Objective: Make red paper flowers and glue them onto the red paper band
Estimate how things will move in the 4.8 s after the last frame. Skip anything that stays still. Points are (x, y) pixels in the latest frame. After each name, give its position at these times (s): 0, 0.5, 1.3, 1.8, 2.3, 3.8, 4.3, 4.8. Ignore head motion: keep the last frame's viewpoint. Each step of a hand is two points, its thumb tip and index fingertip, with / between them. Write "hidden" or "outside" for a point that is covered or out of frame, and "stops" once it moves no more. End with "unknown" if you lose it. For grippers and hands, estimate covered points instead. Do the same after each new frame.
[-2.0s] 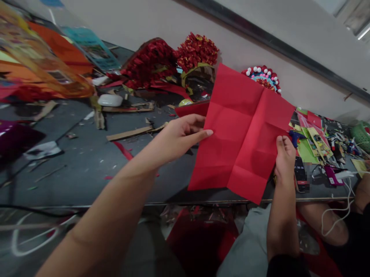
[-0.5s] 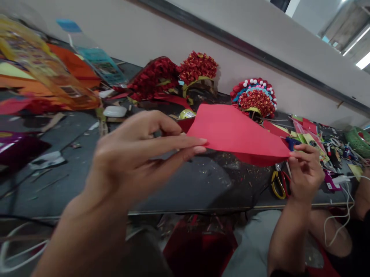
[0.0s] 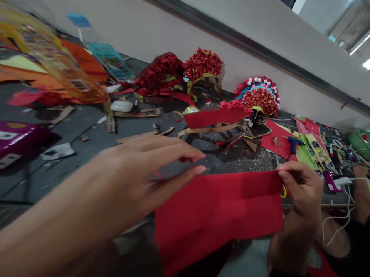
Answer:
creased red paper sheet: (220, 209) (220, 206) (239, 169) (254, 159) (237, 175) (238, 167) (245, 143) (245, 141)
left hand: (206, 170)/(206, 164) (230, 175)/(229, 169) (234, 163)/(235, 166) (201, 135)/(203, 138) (234, 165)/(232, 171) (214, 153)/(210, 144) unknown
right hand: (280, 172)/(278, 173) (265, 161)/(263, 161) (243, 165)/(238, 161) (274, 157)/(272, 158) (243, 165)/(242, 167) (272, 157)/(274, 154) (277, 146)/(286, 132) (281, 144)/(285, 131)

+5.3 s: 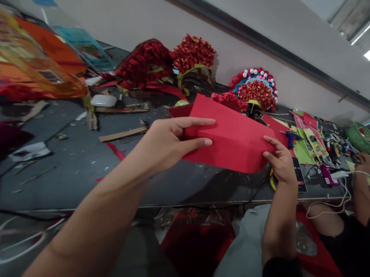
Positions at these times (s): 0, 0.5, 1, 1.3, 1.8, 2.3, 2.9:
creased red paper sheet: (228, 137) (236, 134) (227, 169) (227, 153) (231, 145) (234, 144) (233, 184)
left hand: (213, 139)/(214, 125) (205, 126)/(209, 128) (226, 169)/(226, 163) (224, 151)/(214, 157) (232, 141)/(226, 144) (223, 143)/(222, 153) (225, 172)/(219, 183)
right hand: (262, 152)/(263, 138) (267, 144)/(266, 138) (253, 154)/(250, 154) (269, 147)/(277, 128) (236, 149)/(234, 142) (262, 140)/(275, 129) (239, 166)/(238, 173)

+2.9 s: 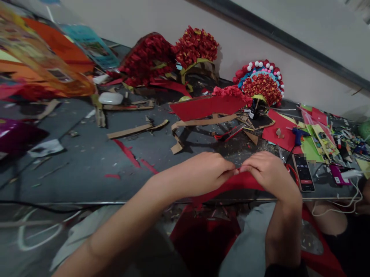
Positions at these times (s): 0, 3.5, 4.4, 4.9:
creased red paper sheet: (237, 182) (239, 162) (226, 161) (221, 135)
left hand: (229, 170)/(223, 182) outside/(270, 266) (219, 142)/(210, 148) (206, 119)/(212, 118)
right hand: (244, 165)/(242, 171) (252, 152)/(248, 158) (266, 143)/(261, 149) (230, 157)/(227, 152)

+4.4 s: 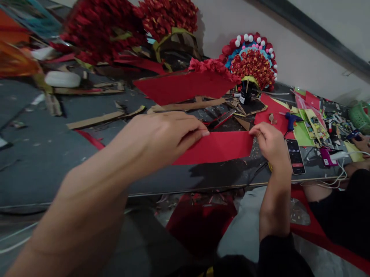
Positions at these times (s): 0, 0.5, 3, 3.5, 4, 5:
creased red paper sheet: (214, 148) (206, 120) (217, 117) (218, 117) (219, 116) (222, 114)
left hand: (202, 127)/(195, 135) (185, 100)/(193, 100) (215, 116)/(214, 125) (205, 115)/(206, 119) (202, 114)/(201, 114) unknown
right hand: (257, 128)/(252, 134) (218, 144)/(216, 139) (242, 126)/(239, 122) (241, 126)/(239, 123) (244, 125)/(242, 122) (247, 124)/(245, 121)

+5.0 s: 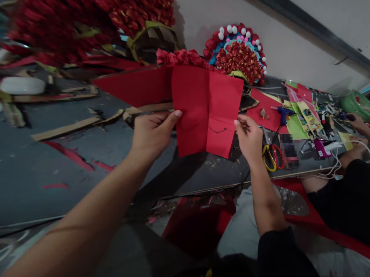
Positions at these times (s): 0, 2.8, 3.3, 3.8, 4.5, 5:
creased red paper sheet: (207, 112) (151, 151) (152, 151) (158, 141) (208, 110) (211, 126)
right hand: (236, 121)/(233, 118) (193, 152)/(196, 150) (193, 152)/(195, 150) (200, 147)/(202, 145) (232, 127)/(235, 126) (226, 129)/(230, 128)

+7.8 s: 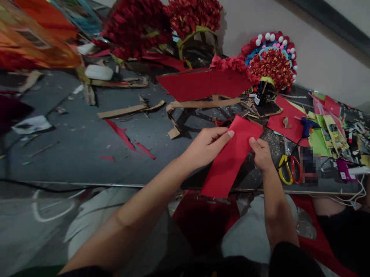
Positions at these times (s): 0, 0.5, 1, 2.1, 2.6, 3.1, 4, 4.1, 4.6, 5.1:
creased red paper sheet: (231, 157) (240, 141) (256, 140) (247, 125) (240, 135) (239, 130) (238, 129) (237, 125) (231, 134) (223, 181)
left hand: (234, 133)/(222, 145) (234, 133)/(224, 145) (237, 139)/(222, 151) (240, 149)/(231, 120) (237, 150)/(232, 121) (235, 141)/(233, 121) (229, 131)/(230, 127) (223, 125)/(223, 124) (205, 122)/(202, 116) (218, 143)/(219, 146)
right hand: (249, 139)/(249, 152) (257, 136)/(254, 153) (280, 133)/(265, 135) (236, 147)/(231, 149) (240, 142)/(239, 147) (246, 139)/(250, 138) (254, 139)/(255, 142) (264, 137)/(264, 139) (267, 171)/(269, 171) (255, 153)/(253, 142)

